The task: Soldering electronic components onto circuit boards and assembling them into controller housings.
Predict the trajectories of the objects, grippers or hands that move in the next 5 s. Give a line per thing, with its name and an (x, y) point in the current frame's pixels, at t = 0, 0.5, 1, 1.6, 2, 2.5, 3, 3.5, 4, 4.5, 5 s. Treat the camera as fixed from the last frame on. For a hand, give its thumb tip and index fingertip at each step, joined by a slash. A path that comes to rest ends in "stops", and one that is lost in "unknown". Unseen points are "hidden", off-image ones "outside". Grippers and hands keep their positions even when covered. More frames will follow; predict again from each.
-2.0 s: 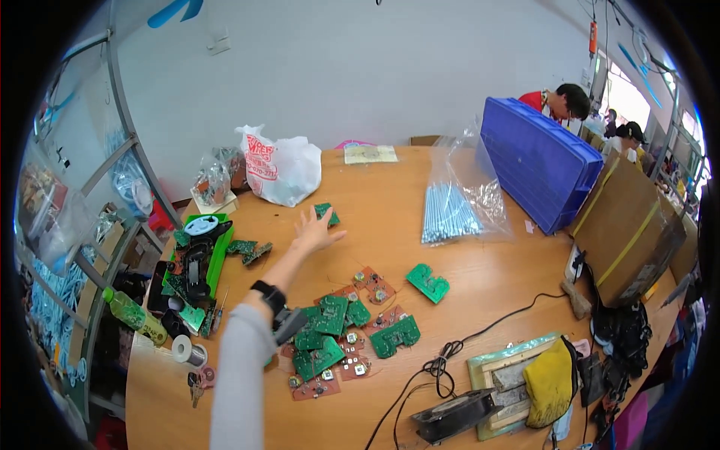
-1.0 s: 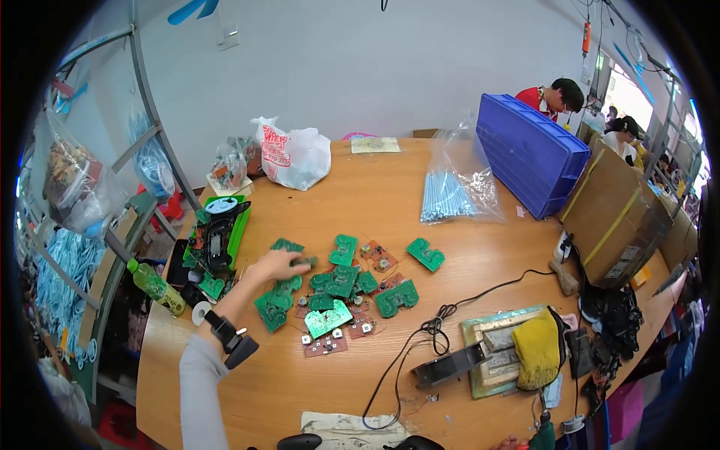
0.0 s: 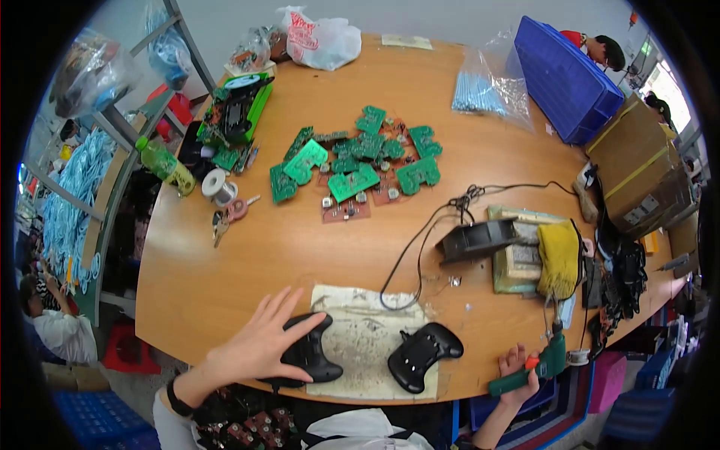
green soldering gun: (547, 360) (521, 365) (515, 363) (511, 359) (503, 355) (507, 352) (508, 352) (510, 352) (512, 350) (524, 356) (457, 397)
black controller shell: (312, 348) (327, 315) (384, 336) (380, 359) (380, 353) (385, 356) stops
black controller shell: (276, 372) (276, 372) (276, 372) (276, 372) (276, 372) (314, 363) (332, 348) stops
green and orange circuit board: (282, 182) (282, 182) (282, 182) (282, 182) (282, 182) (282, 182) (282, 182) (286, 190) (248, 256) (261, 306) (253, 293)
left hand: (311, 369)/(325, 312) (313, 312)/(320, 293) (386, 332)/(398, 300) (409, 393)/(403, 356) (411, 384)/(400, 344) (316, 396)/(333, 369) (292, 259)/(291, 234) (296, 226)/(288, 201) (225, 254)/(232, 240) (250, 313)/(242, 309) (255, 322)/(254, 320)
right hand: (531, 376)/(534, 352) (502, 381)/(502, 357) (495, 383)/(493, 362) (490, 382)/(487, 361) (484, 382)/(479, 360) (488, 377)/(483, 358) (489, 379)/(485, 361) (490, 379)/(487, 359) (492, 377)/(489, 356) (506, 374)/(505, 355) (442, 423)/(436, 402)

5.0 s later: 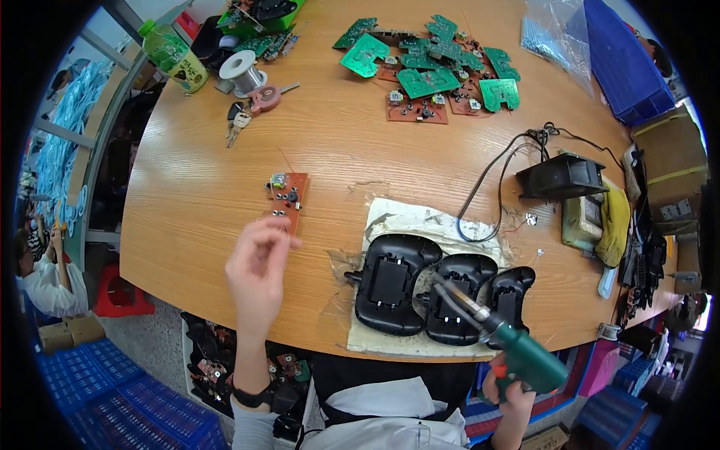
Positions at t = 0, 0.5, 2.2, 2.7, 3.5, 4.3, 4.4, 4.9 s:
green soldering gun: (524, 355) (498, 398) (466, 415) (492, 411) (496, 390) (484, 375) (482, 377) (475, 373)
green and orange circuit board: (286, 202) (326, 268) (348, 274) stops
left hand: (289, 243)/(288, 239) (368, 321)/(372, 311) (369, 327)/(379, 311) unknown
right hand: (508, 386)/(497, 359) (477, 412)/(486, 402) (464, 414)/(476, 395) (471, 412)/(497, 393) (473, 394)/(495, 373) (465, 378)/(485, 359) (464, 378)/(481, 359) (458, 371)/(474, 357)

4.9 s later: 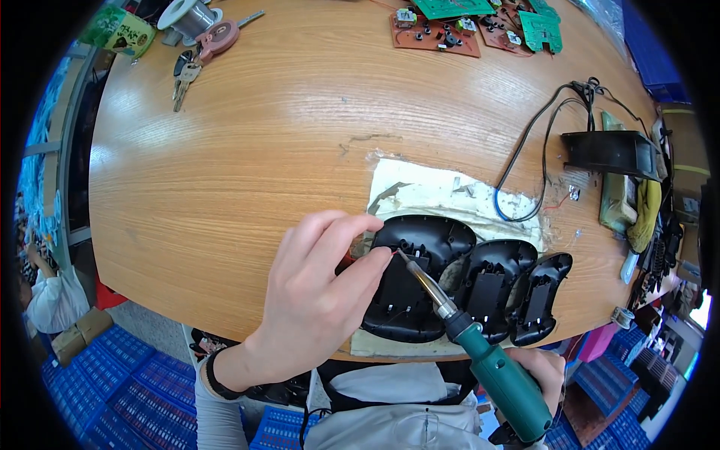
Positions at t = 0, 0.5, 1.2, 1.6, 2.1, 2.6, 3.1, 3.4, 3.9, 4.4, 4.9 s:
green soldering gun: (501, 380) (505, 384) (527, 403) (577, 374) (564, 358) (568, 352) (564, 357) (570, 356) (570, 367) (542, 403) (532, 406)
green and orange circuit board: (435, 34) (435, 34) (435, 34) (435, 34) (435, 34) (435, 37) (409, 73) (474, 68) (438, 244) (420, 269) (422, 266)
left hand: (370, 267)/(377, 253) (379, 267)/(386, 254) (376, 264)/(382, 254) (376, 263)/(383, 254) (397, 127)/(390, 106) (411, 28)/(409, 21) (379, 68)/(373, 62) (425, 72)/(418, 76) (447, 339)/(468, 333) (456, 331)/(472, 324) (451, 332)/(465, 322)
right hand: (482, 376)/(502, 361) (489, 384)/(505, 368) (505, 404)/(524, 379) (530, 386)/(544, 358) (556, 375)/(552, 348) (546, 357)/(561, 341) (543, 366)/(555, 342) (537, 371)/(556, 339) (537, 377)/(551, 353) (525, 413)/(531, 399) (515, 406)/(529, 394)

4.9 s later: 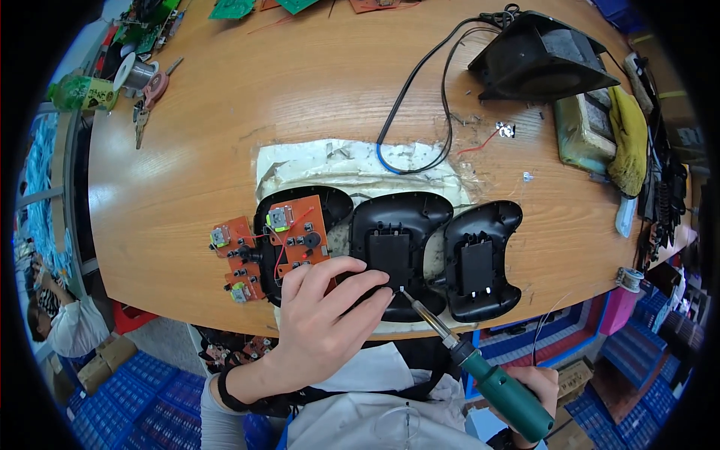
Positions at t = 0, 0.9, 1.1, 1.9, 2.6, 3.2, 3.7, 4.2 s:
green soldering gun: (506, 395) (485, 408) (506, 413) (532, 380) (527, 370) (518, 368) (495, 368) (493, 364)
green and orange circuit board: (298, 235) (298, 235) (298, 235) (298, 235) (309, 247) (312, 244) (298, 239) (298, 239)
right hand: (483, 394)/(502, 380) (496, 406)/(497, 382) (494, 411)/(511, 385) (499, 389)/(511, 364) (495, 381)/(512, 342) (488, 373)/(507, 350) (473, 363)/(492, 345) (473, 360)/(490, 342)

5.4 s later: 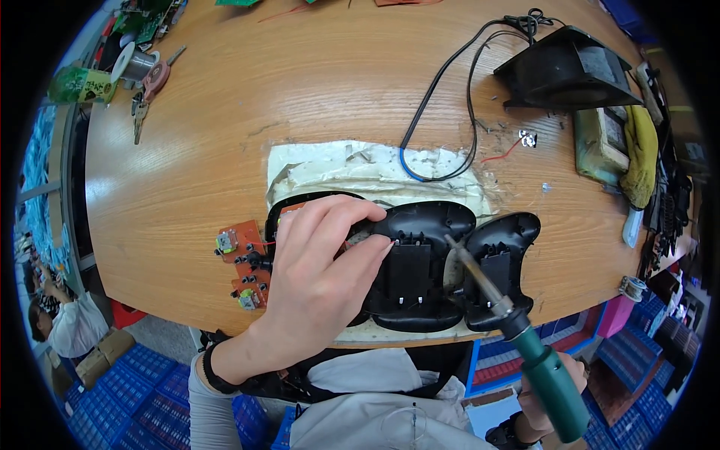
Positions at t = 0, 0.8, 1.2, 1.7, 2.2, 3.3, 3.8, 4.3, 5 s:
green soldering gun: (550, 385) (556, 358) (551, 346) (563, 346) (570, 355) (547, 389) (551, 390) (548, 400) (554, 398)
green and orange circuit board: outside outside outside (285, 52) (431, 272) (415, 252) stops
left hand: (375, 252)/(379, 243) (367, 209)/(373, 185) (302, 1)/outside (225, 45)/(220, 23) (419, 238)/(463, 227) (461, 323)/(488, 301) (465, 326)/(489, 300) stops
right hand: (511, 394)/(536, 360) (519, 360)/(542, 336) (528, 362)/(543, 330) (527, 354)/(543, 329) (539, 363)/(550, 334) (535, 391)/(543, 374) (544, 387)/(553, 374) (549, 401)/(558, 378) (545, 394)/(554, 373)

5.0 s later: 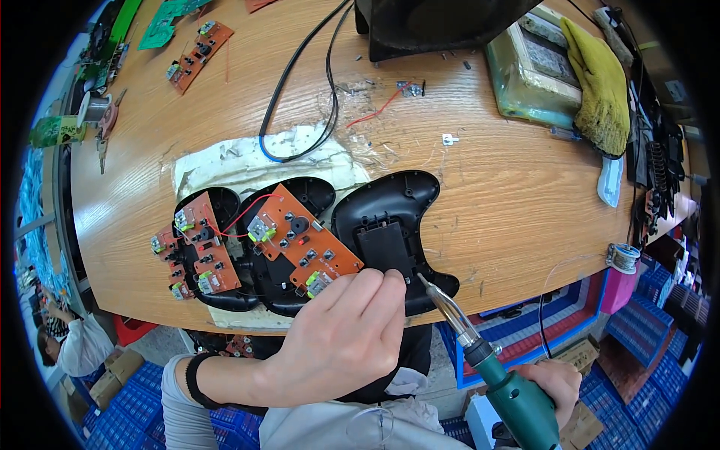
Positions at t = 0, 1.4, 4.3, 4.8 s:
green soldering gun: (516, 403) (530, 371) (488, 381) (534, 382)
green and orange circuit board: (299, 238) (313, 245) (337, 270) (337, 270)
left hand: (379, 317)/(393, 287) (250, 216)/(251, 197) unknown
right hand: (503, 398)/(516, 372) (510, 380)/(524, 345) (474, 372)/(495, 348) (501, 387)/(518, 351)

